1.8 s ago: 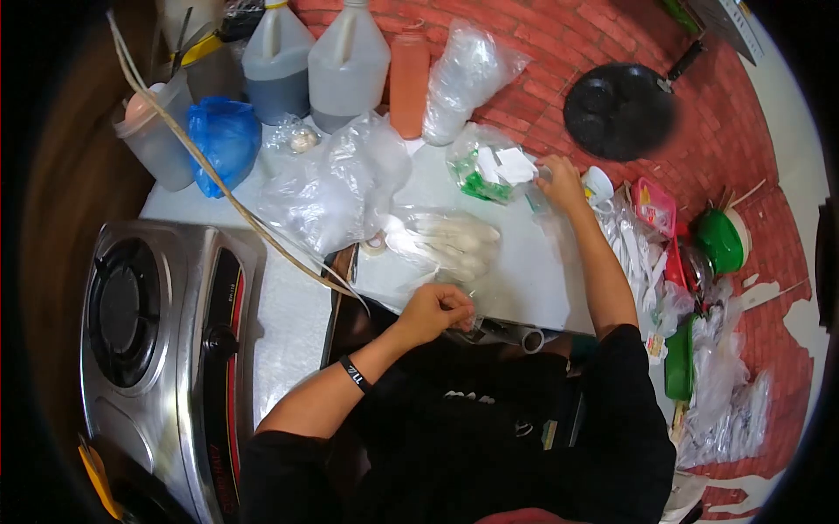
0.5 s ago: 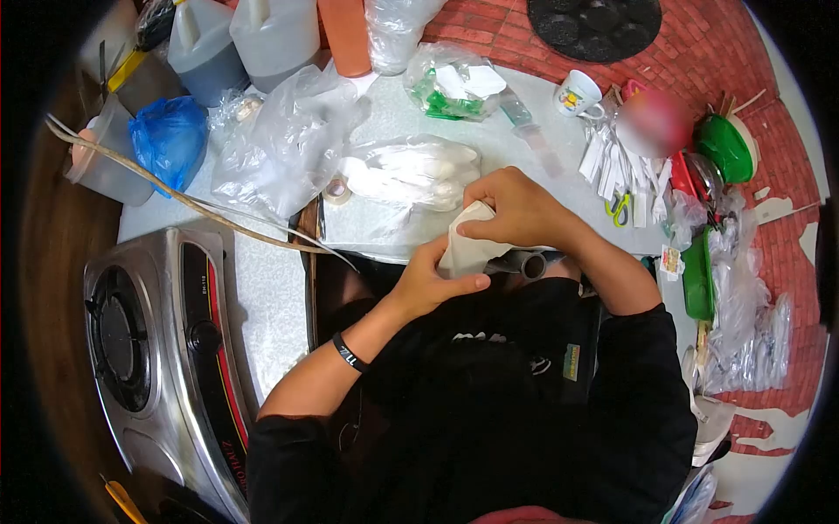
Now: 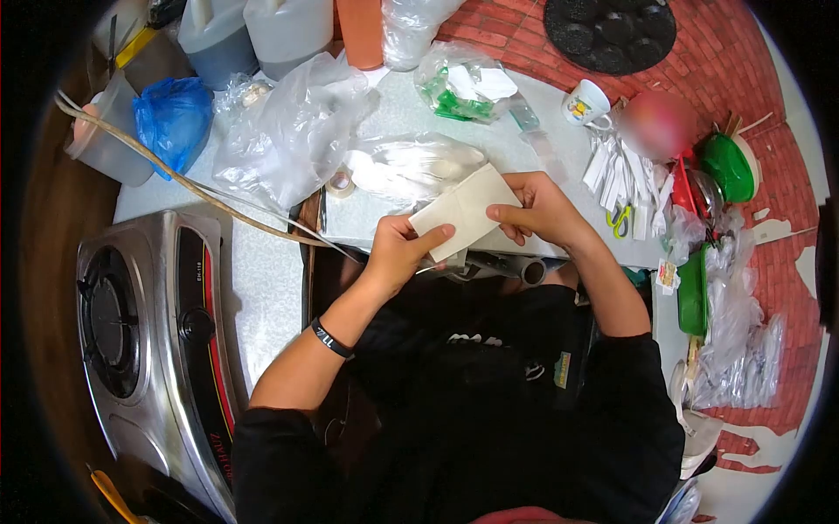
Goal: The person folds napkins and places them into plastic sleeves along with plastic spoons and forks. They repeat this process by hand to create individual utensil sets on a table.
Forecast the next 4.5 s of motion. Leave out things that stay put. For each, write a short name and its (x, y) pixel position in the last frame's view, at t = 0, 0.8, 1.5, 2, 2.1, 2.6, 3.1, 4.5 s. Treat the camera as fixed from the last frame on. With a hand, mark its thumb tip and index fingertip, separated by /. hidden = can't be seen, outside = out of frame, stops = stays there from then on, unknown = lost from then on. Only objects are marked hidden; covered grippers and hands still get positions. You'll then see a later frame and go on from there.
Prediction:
white paper napkin: (464, 212) (474, 223) (460, 249) (496, 293) (468, 299) (498, 281) (520, 226) (481, 246)
clear plastic sleeve: hidden (432, 255) (438, 238) (443, 225) (440, 229) (452, 251) (482, 249) (455, 256)
left hand: (450, 227)/(452, 228) (426, 230)/(447, 223) (463, 254)/(461, 255) (454, 239)/(436, 184) (454, 244)/(429, 181) (446, 228)/(451, 225) (463, 254)/(458, 247) (468, 263)/(468, 254)
right hand: (488, 211)/(480, 203) (523, 204)/(503, 216) (475, 245)/(475, 228) (484, 271)/(480, 251) (461, 290)/(460, 272) (492, 265)/(494, 257) (514, 236)/(511, 228) (495, 252)/(479, 234)

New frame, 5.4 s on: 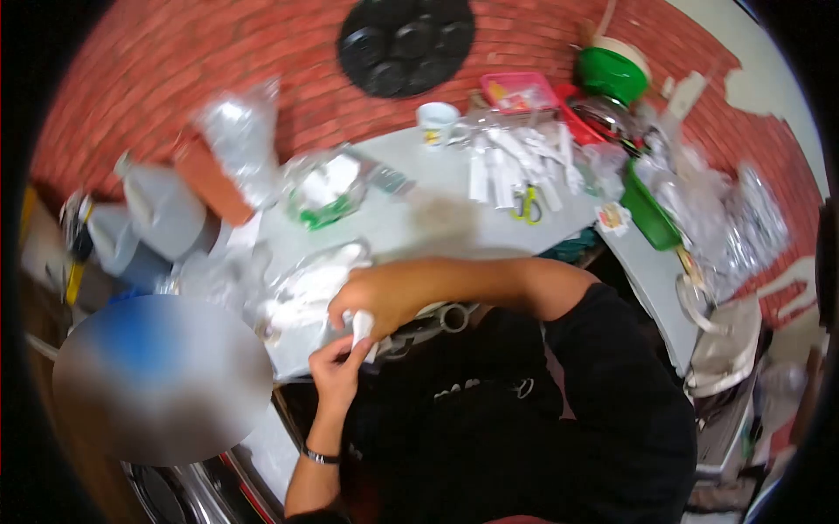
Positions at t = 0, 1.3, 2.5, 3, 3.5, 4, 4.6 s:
white paper napkin: (362, 330) (367, 339) (372, 327) (369, 355) (370, 358) (366, 369) (358, 376)
clear plastic sleeve: hidden hidden (372, 350) (370, 359) (368, 361) (367, 364) (358, 367)
right hand: (378, 343)/(347, 326) (378, 344)/(357, 333) (380, 320)/(367, 307) (376, 332)/(362, 313) (386, 339)/(364, 325) (382, 351)/(338, 324) (359, 341)/(320, 329)

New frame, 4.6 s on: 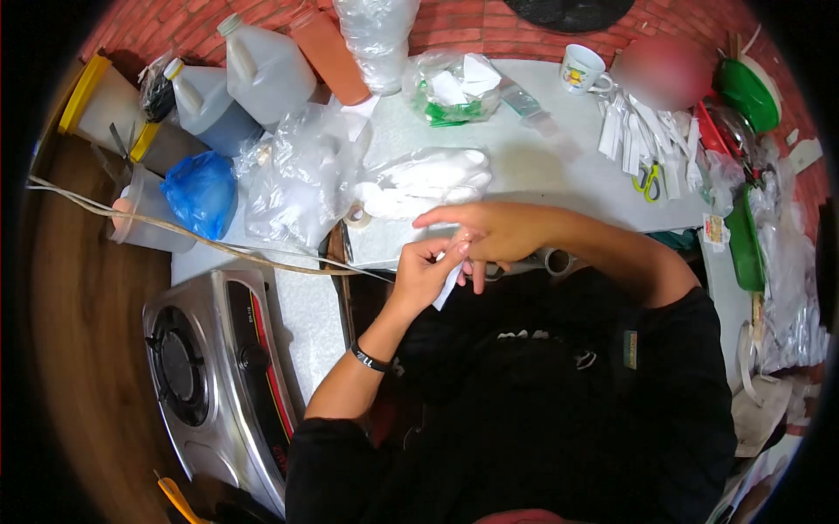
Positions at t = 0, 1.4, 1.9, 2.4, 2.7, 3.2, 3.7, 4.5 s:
clear plastic sleeve: (451, 278) (452, 259) (448, 258) (472, 254) (469, 273) (467, 273) (471, 273) (465, 278)
white plastic spoon: hidden hidden (462, 83) (550, 183) (519, 216) (481, 234) (480, 235) (465, 266)
left hand: (466, 244)/(472, 254) (456, 238)/(462, 239) (453, 235)/(458, 233) (467, 251)/(471, 237) (470, 255)/(479, 247) stops
right hand: (466, 249)/(424, 225) (432, 184)/(432, 179) (463, 116)/(452, 118) (574, 184)/(566, 173) (542, 212)/(528, 203) (493, 211)/(491, 205) (493, 210)/(499, 208) (473, 234)/(480, 229)

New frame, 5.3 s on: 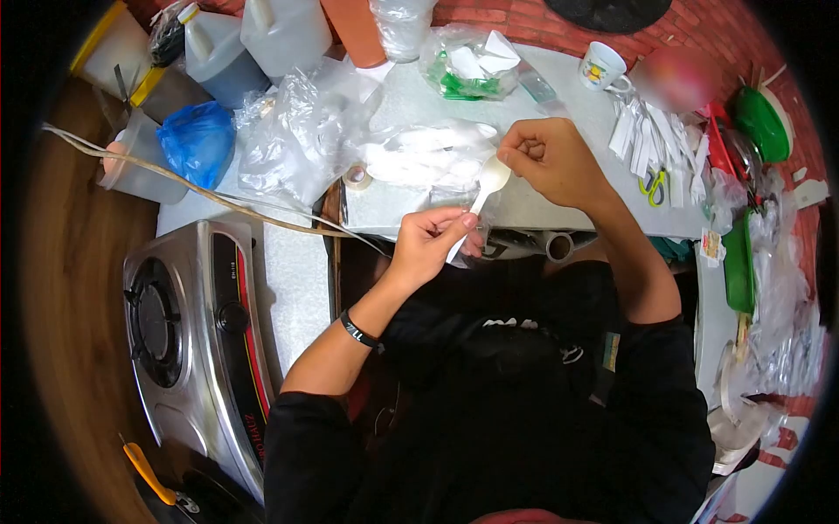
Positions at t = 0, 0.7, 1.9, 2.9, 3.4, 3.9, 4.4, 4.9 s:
white paper napkin: (460, 255) (446, 280) (475, 254) (435, 277) (437, 275) (444, 265) (477, 286) (482, 317)
clear plastic sleeve: (471, 241) (460, 255) (478, 235) (443, 267) (449, 257) (446, 249) (490, 270) (498, 303)
white plastic spoon: (480, 202) (471, 223) (481, 231) hidden hidden hidden hidden hidden
white plastic fork: hidden hidden hidden hidden hidden (415, 137) (491, 260) (527, 271)
large clear bag of plastic forks: (302, 138) (302, 138) (302, 138) (309, 151) (290, 141) (327, 149) stops
left hand: (470, 218)/(478, 222) (465, 213)/(477, 221) (452, 216)/(465, 187) (465, 215)/(468, 214) (462, 213)/(465, 215) (448, 200)/(457, 202) (488, 252)/(497, 256) (509, 283)/(516, 281)
right hand: (504, 154)/(508, 158) (493, 172)/(498, 175) (500, 206)/(497, 196) (310, 146)/(315, 140) (310, 127)/(297, 123) (431, 130)/(416, 131) (524, 291)/(514, 270) (547, 236)/(542, 228)

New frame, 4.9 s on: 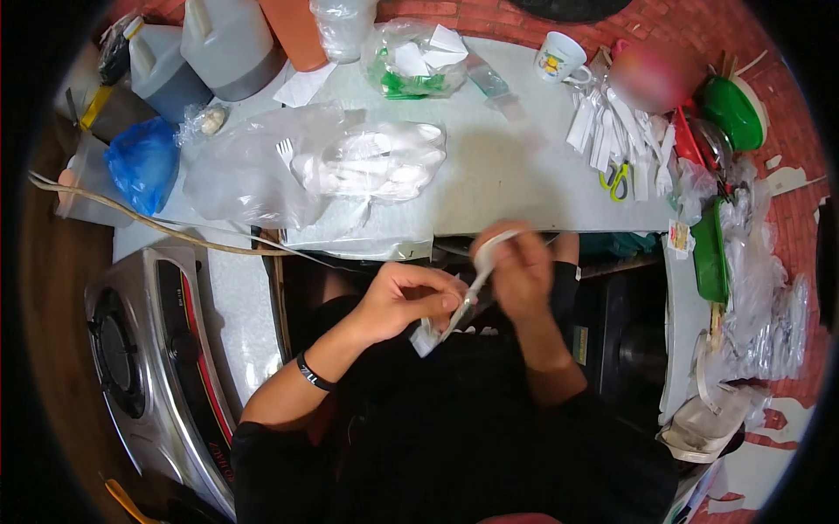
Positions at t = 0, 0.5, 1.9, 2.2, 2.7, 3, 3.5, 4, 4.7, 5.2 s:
white paper napkin: (426, 338) hidden (407, 328) (428, 265) (416, 277) (415, 293) (464, 322) (462, 303) (558, 248) (629, 133)
clear plastic sleeve: (443, 322) (462, 284) (415, 310) (432, 257) (417, 262) (411, 271) (450, 297) (448, 286) (549, 244) (629, 133)
white plastic fork: (475, 284) (522, 255) (407, 311) (408, 301) (410, 284) (412, 274) (445, 293) (452, 293) hidden hidden
left hand: (454, 300)/(462, 298) (449, 289)/(455, 286) (435, 271)/(442, 262) (418, 264)/(429, 238) (418, 260)/(420, 238) (403, 242)/(400, 234) (410, 250)/(411, 243) (417, 247)/(424, 259) (390, 221)/(408, 218) (410, 233)/(419, 228)
right hand: (495, 245)/(490, 237) (564, 241)/(576, 235) (440, 272)/(442, 260) (452, 268)/(460, 258) (430, 239)/(426, 209) (405, 279)/(418, 230) (430, 271)/(426, 253) (434, 267)/(432, 252) (541, 265)/(549, 244) (614, 129)/(627, 113)

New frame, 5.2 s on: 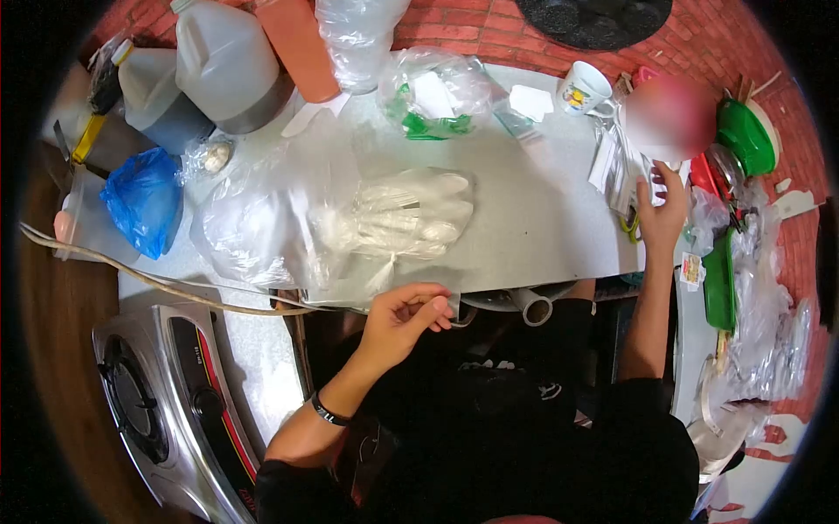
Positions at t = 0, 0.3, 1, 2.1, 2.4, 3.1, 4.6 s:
clear plastic sleeve: hidden (534, 159) (581, 160) (481, 348) (491, 368) (518, 314) (518, 313)
left hand: (441, 301)/(450, 293) (444, 305)/(449, 301) (445, 307)/(446, 295) (476, 358)/(462, 354) (481, 383)/(484, 363) (464, 349)/(466, 349) (438, 317)/(434, 319)
right hand: (643, 179)/(656, 161) (544, 179)/(543, 157) (611, 175)/(611, 170) (498, 362)/(498, 343) (506, 367)/(502, 358) (583, 303)/(573, 306) (604, 295)/(596, 301)

